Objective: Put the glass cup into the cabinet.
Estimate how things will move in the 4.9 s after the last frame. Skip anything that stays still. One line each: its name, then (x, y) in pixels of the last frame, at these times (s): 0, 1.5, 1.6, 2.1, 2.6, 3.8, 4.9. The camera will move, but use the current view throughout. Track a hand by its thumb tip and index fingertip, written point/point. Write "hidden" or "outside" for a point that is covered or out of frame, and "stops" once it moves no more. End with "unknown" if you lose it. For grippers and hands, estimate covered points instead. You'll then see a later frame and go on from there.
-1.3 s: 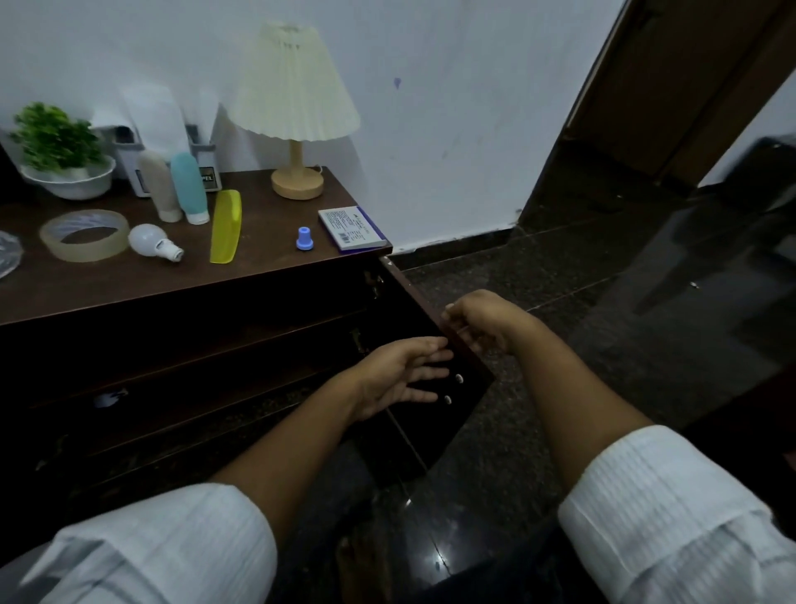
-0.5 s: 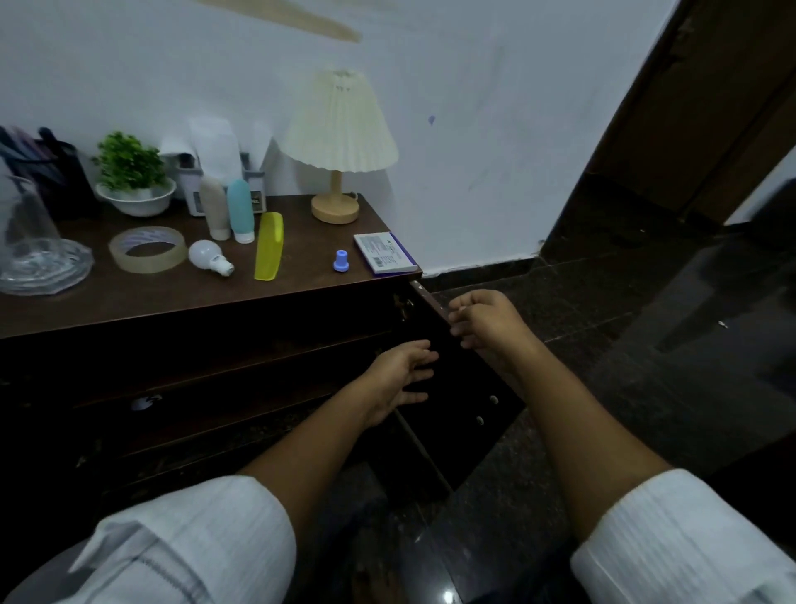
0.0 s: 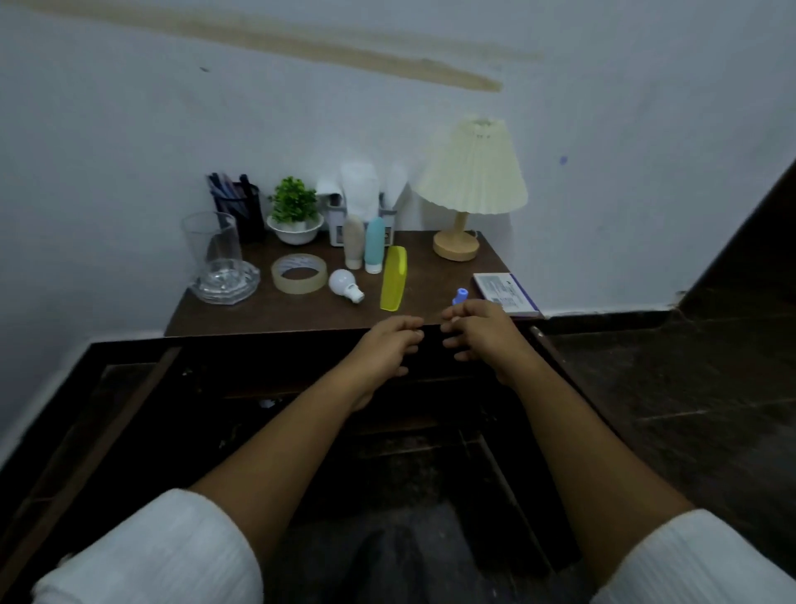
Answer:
clear glass cup with glass saucer: (218, 258) (221, 254) (220, 254) (228, 276) (244, 274) (262, 383) (272, 368)
left hand: (412, 329)/(422, 317) (236, 274)/(213, 261) (237, 275)/(212, 262) (254, 294)/(227, 277) (267, 302)/(245, 272) (278, 388)/(244, 348) (289, 372)/(261, 348)
right hand: (455, 323)/(439, 318) (228, 304)/(244, 279) (224, 306)/(244, 279) (214, 331)/(244, 303) (241, 346)/(266, 287) (259, 439)/(298, 372) (266, 405)/(292, 370)

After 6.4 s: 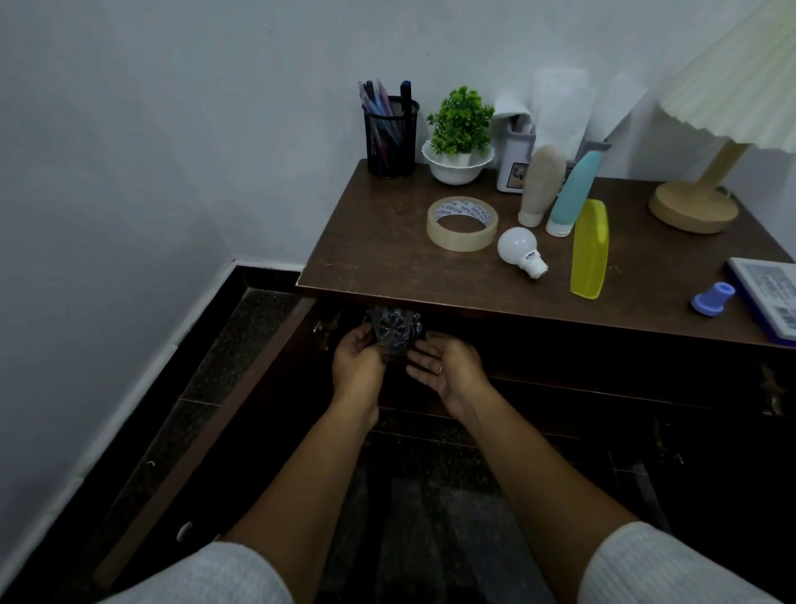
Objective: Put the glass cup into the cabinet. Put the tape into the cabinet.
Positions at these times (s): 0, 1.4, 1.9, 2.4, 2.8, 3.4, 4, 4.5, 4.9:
roll of beige tape: (463, 223) (463, 223) (463, 223) (470, 215) (446, 234) (503, 366) (481, 362) (463, 339) (458, 333)
left hand: (382, 346)/(373, 325) (387, 359)/(391, 343) (475, 293)/(496, 281) (439, 207)/(445, 206) (393, 209)/(394, 228) (449, 345)/(456, 361) (446, 347)/(449, 350) (431, 332)/(434, 327) (420, 331)/(423, 328)
right hand: (426, 343)/(421, 335) (421, 357)/(415, 346) (538, 312)/(521, 307) (484, 245)/(470, 222) (454, 265)/(435, 251) (516, 411)/(517, 403) (494, 383)/(487, 381) (484, 358)/(478, 333) (474, 362)/(475, 338)

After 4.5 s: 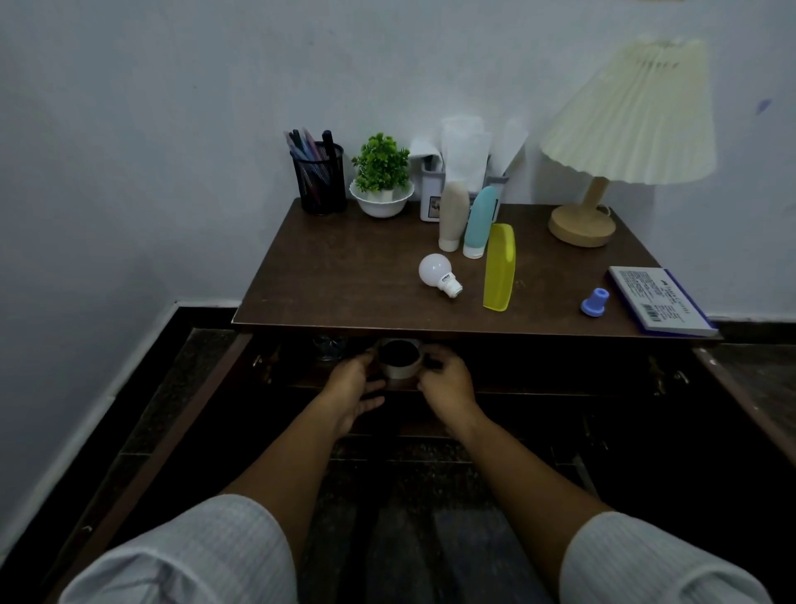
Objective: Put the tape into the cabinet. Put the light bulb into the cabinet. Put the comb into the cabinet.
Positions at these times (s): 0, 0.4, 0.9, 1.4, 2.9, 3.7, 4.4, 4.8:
white light bulb: (438, 273) (438, 273) (438, 273) (435, 272) (448, 358) (495, 362) stops
left hand: (370, 354)/(375, 350) (360, 354)/(364, 351) (398, 337)/(414, 349) (411, 289)/(423, 262) (427, 370)/(427, 364) (431, 372)/(438, 360) (470, 293)/(484, 283) (474, 292)/(482, 282)
right hand: (422, 374)/(415, 351) (413, 378)/(413, 355) (445, 351)/(439, 360) (445, 284)/(452, 276) (455, 368)/(448, 360) (483, 381)/(474, 366) (513, 305)/(502, 286) (507, 294)/(519, 299)

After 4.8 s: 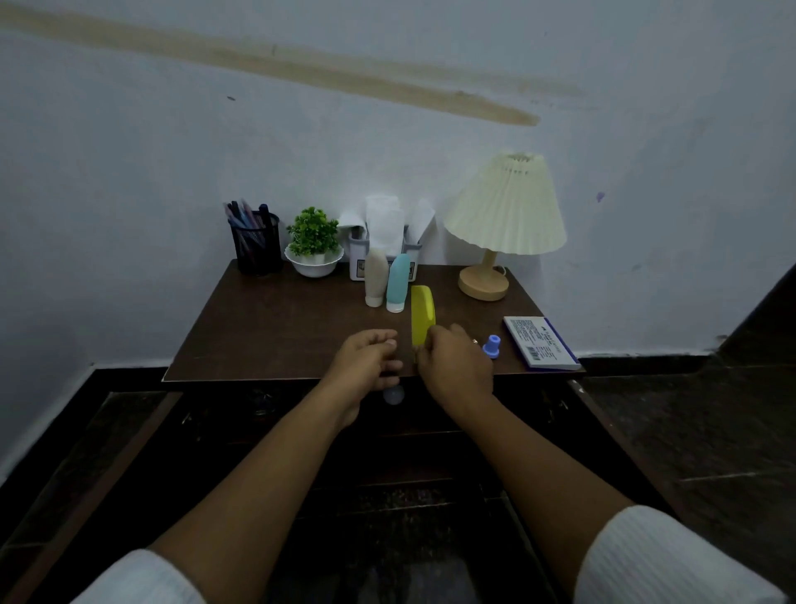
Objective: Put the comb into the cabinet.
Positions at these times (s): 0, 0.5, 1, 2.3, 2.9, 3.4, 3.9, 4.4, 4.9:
yellow comb: (423, 318) (435, 334) (457, 356) (422, 416) (410, 409) (401, 408) (392, 410) stops
left hand: (391, 342)/(398, 333) (410, 370)/(418, 374) (424, 384)/(435, 383) (414, 470)/(410, 436) (402, 472)/(396, 429) (399, 474)/(391, 433) (394, 472)/(387, 431) (392, 472)/(383, 446) (380, 325)/(376, 315)
right hand: (419, 343)/(431, 346) (438, 366)/(453, 364) (447, 391)/(453, 382) (442, 445)/(434, 437) (418, 454)/(408, 431) (421, 471)/(407, 432) (413, 470)/(399, 421) (426, 463)/(410, 440) (410, 323)/(413, 310)

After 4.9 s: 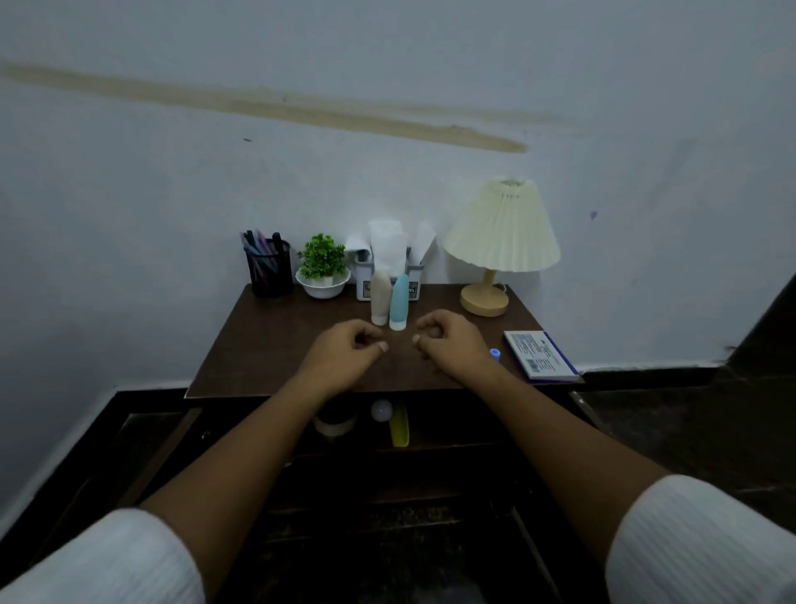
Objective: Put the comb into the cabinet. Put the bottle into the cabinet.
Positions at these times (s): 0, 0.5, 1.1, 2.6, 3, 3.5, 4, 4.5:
beige squeeze bottle: (381, 296) (383, 297) (391, 366) (420, 413) (413, 412) (414, 412) stops
light blue squeeze bottle: (399, 301) (399, 302) (420, 377) (442, 415) stops
left hand: (384, 341)/(381, 332) (393, 323)/(379, 295) (393, 382)/(391, 361) (419, 419)/(409, 412) (412, 416)/(398, 411) (410, 423)/(400, 407) (410, 431)/(411, 424) (410, 435)/(409, 424)
right hand: (413, 339)/(415, 327) (386, 322)/(402, 298) (414, 405)/(415, 367) (440, 429)/(448, 418) (437, 431)/(444, 419) (436, 433)/(441, 420) stops

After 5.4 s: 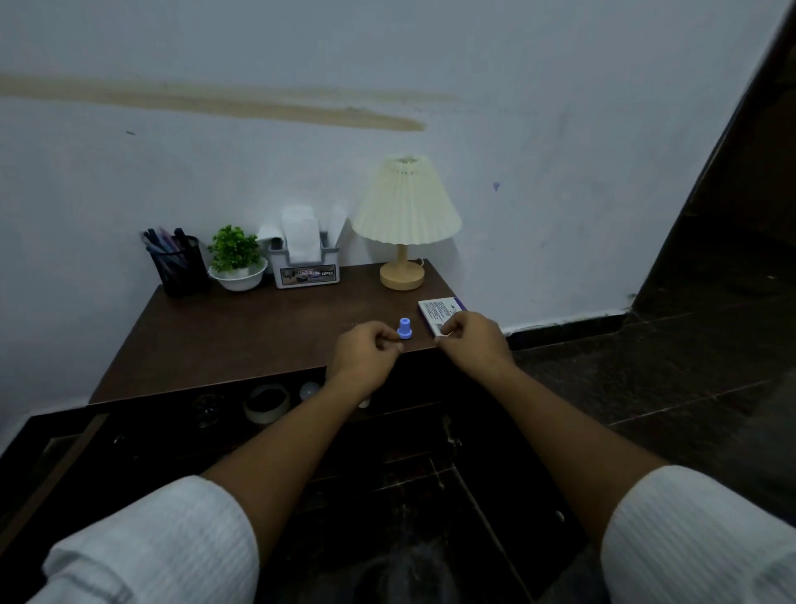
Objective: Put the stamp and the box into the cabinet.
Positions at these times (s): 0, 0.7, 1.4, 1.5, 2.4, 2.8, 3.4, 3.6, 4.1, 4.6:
small blue stamp: (404, 329) (402, 331) (384, 411) (387, 410) (393, 399) stops
flat white and blue box: (442, 315) (436, 329) (430, 411) (428, 408) (417, 392) (422, 391) (417, 383) (419, 382) (422, 378) (424, 379)
left hand: (398, 343)/(399, 337) (408, 329)/(400, 328) (392, 408)/(383, 411) (393, 406)/(385, 409) (398, 391)/(391, 396) (395, 397)/(390, 396) (399, 395)/(393, 397) (397, 404)/(392, 398) (400, 420)/(392, 395) (402, 428)/(398, 402)
right hand: (438, 336)/(445, 333) (422, 345)/(456, 316) (417, 438)/(449, 410) (416, 430)/(447, 404) (409, 411)/(431, 393) (428, 427)/(427, 418) (417, 411)/(424, 392) (422, 423)/(425, 401) (424, 432)/(423, 398) (422, 437)/(418, 411)

